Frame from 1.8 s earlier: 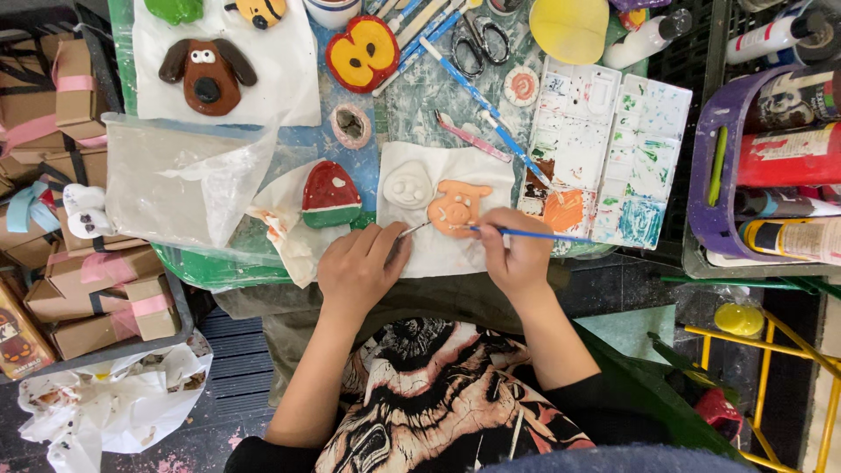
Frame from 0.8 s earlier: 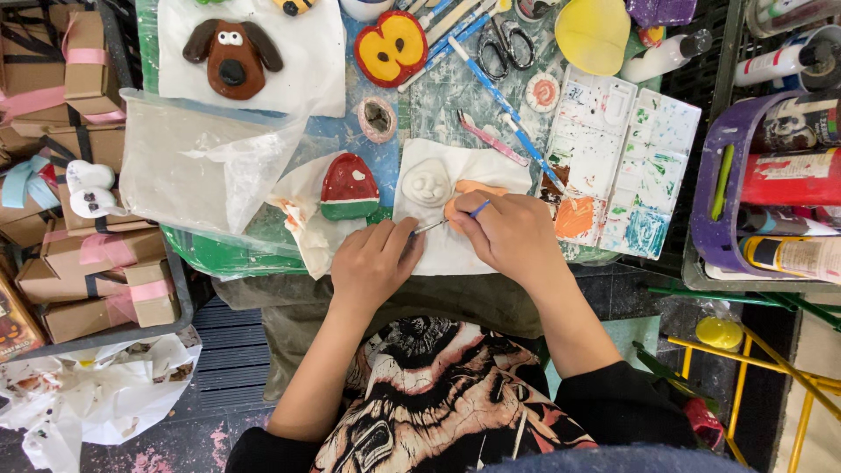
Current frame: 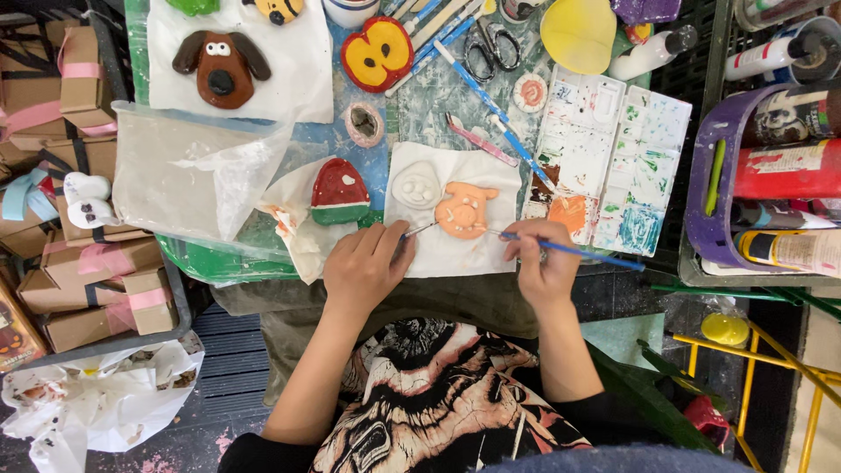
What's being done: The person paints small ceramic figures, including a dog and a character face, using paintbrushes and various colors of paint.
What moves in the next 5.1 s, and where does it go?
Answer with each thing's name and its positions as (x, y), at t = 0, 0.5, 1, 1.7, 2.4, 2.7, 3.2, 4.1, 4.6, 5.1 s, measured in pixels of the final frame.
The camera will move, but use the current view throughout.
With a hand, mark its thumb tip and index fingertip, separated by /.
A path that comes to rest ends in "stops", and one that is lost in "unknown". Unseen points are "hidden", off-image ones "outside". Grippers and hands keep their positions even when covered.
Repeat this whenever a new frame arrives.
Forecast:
blue paintbrush with peach-stained tip: (565, 248) (536, 279) (529, 285) (544, 297) (437, 292) (444, 273) (406, 241) (427, 242) (559, 215) (520, 197)
blue fine paintbrush with silver ferrule: (406, 235) (406, 236) (406, 237) (403, 238) (413, 271) (416, 276) (379, 262) (399, 258) (394, 232) (395, 232)
left hand: (408, 233)/(400, 224) (407, 233)/(401, 225) (406, 234)/(401, 226) (410, 236)/(401, 224) (423, 295)/(424, 283) (431, 300)/(426, 288) (400, 275)/(397, 265) (421, 270)/(419, 266) (407, 253)/(412, 248) (408, 249)/(411, 245)
right hand: (526, 237)/(525, 232) (498, 251)/(500, 252) (494, 260)/(495, 261) (507, 264)/(509, 259) (444, 282)/(433, 249) (445, 286)/(448, 261) (437, 234)/(500, 193) (495, 267)/(515, 260) (527, 204)/(522, 205) (489, 192)/(492, 192)

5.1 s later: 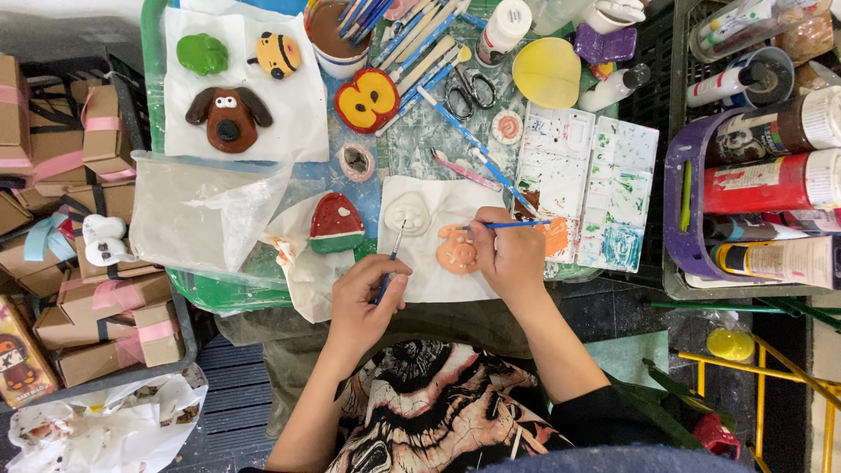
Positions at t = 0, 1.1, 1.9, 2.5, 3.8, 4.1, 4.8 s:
blue paintbrush with peach-stained tip: (505, 225) (503, 222) (561, 224) (579, 249) (432, 344) (435, 342) (604, 275)
blue fine paintbrush with silver ferrule: (390, 261) (389, 263) (391, 260) (394, 258) (422, 303) (429, 304) (396, 254)
left hand: (403, 277)/(406, 273) (403, 276)/(406, 272) (404, 275)/(407, 273) (402, 272)/(409, 271) (424, 314)/(434, 323) (430, 314)/(438, 321) (398, 271)/(410, 263)
right hand: (476, 221)/(478, 221) (475, 220)/(475, 222) (530, 214)/(533, 218) (554, 235)/(553, 236) (446, 304)/(446, 299) (445, 318)/(440, 316) (589, 262)/(584, 261)

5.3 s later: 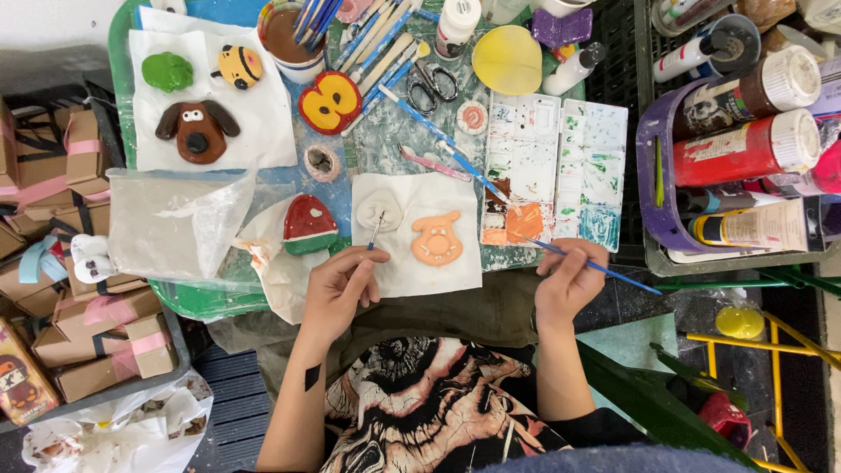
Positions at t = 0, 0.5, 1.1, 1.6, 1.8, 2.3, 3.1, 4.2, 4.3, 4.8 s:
blue paintbrush with peach-stained tip: (586, 263) (518, 223) (435, 196) (430, 196) (428, 197) (428, 198) (425, 201) (467, 218) (459, 221) (435, 233)
right hand: (577, 245)/(566, 245) (489, 227)/(481, 232) (420, 222)/(424, 219) (416, 220)/(420, 219) (413, 220)/(419, 218) (416, 222)/(422, 221) (413, 224)/(418, 222) (431, 229)/(442, 226) (428, 234)/(439, 230) (418, 244)/(426, 237)

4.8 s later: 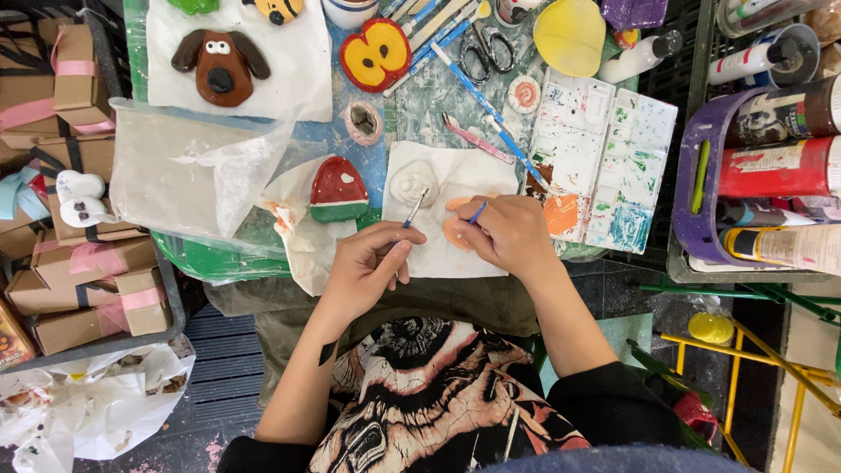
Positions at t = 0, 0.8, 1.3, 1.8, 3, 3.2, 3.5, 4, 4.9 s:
blue paintbrush with peach-stained tip: (476, 214) (481, 210) (487, 209) (485, 211) (477, 213) (494, 213) (479, 217) (599, 250) (600, 256)
right hand: (455, 224)/(466, 217) (458, 220)/(470, 215) (460, 217)/(474, 214) (460, 220)/(472, 214) (453, 221)/(464, 214) (463, 216)/(476, 213) (454, 221)/(467, 215) (551, 227)/(561, 225) (554, 233)/(558, 236)

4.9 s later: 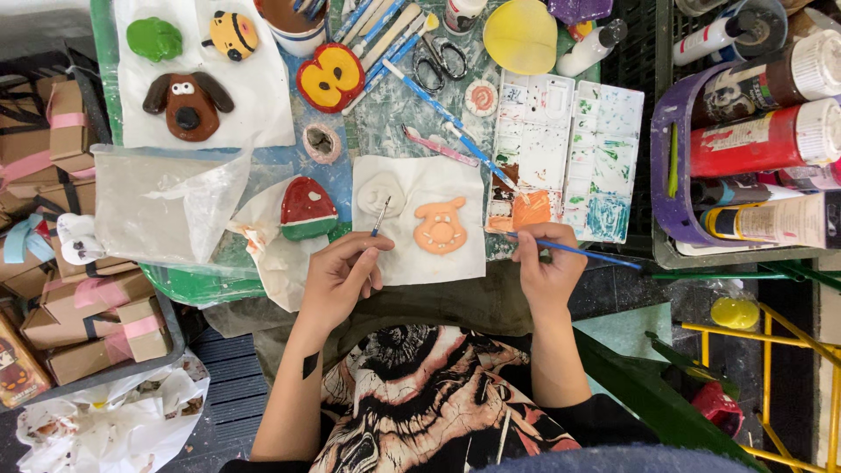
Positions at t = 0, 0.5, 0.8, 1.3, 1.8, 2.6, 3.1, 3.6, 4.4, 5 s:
blue paintbrush with peach-stained tip: (573, 250) (589, 234) (576, 232) (536, 271) (516, 269) (525, 265) (520, 259) (521, 261) (499, 268) (488, 266)
right hand: (525, 230)/(530, 234) (551, 218)/(555, 221) (541, 218)/(546, 223) (491, 250)/(488, 253) (473, 249)/(477, 249) (479, 243)/(483, 244) (477, 240)/(480, 240) (479, 241)/(481, 242) (451, 250)/(459, 246) (439, 248)/(455, 243)

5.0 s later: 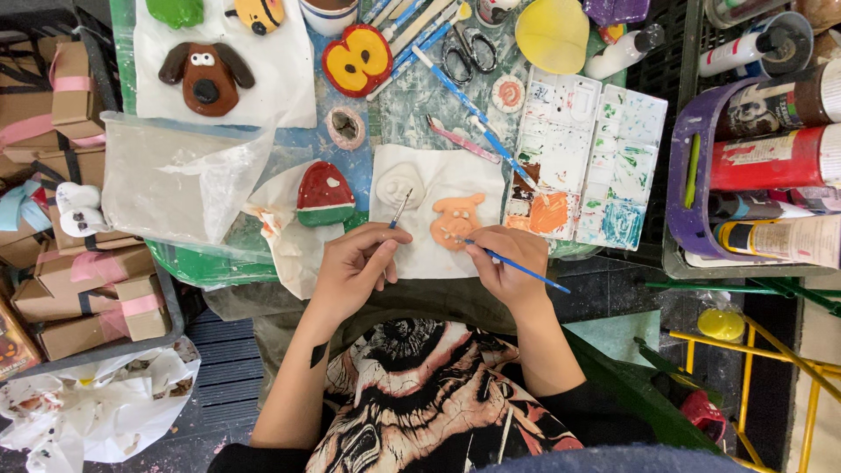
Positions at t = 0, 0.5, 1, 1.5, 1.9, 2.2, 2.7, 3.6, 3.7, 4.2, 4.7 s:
blue paintbrush with peach-stained tip: (513, 264) (504, 262) (514, 255) (525, 252) (592, 277) (526, 300) (448, 310) (443, 324) (431, 327) (375, 220) (354, 239)
blue fine paintbrush with silver ferrule: (392, 226) (391, 226) (391, 226) (392, 227) (391, 229) (402, 244) (421, 293) (498, 331) (589, 303) (595, 252) (594, 269)
left hand: (392, 244)/(406, 242) (392, 246)/(406, 242) (391, 246)/(406, 243) (393, 245)/(407, 242) (393, 244)/(407, 243) (403, 261)/(417, 256) (416, 279)/(440, 270) (419, 278)/(440, 289) (406, 276)/(426, 289) (376, 233)/(373, 224) (374, 238)/(372, 231)
right hand: (463, 243)/(480, 239) (461, 242)/(475, 240) (468, 237)/(479, 237) (475, 234)/(485, 236) (548, 247)/(547, 242) (504, 275)/(508, 266) (436, 311)/(434, 289) (471, 298)/(476, 303) (566, 279)/(566, 273) (582, 243)/(575, 236) (573, 257)/(575, 253)

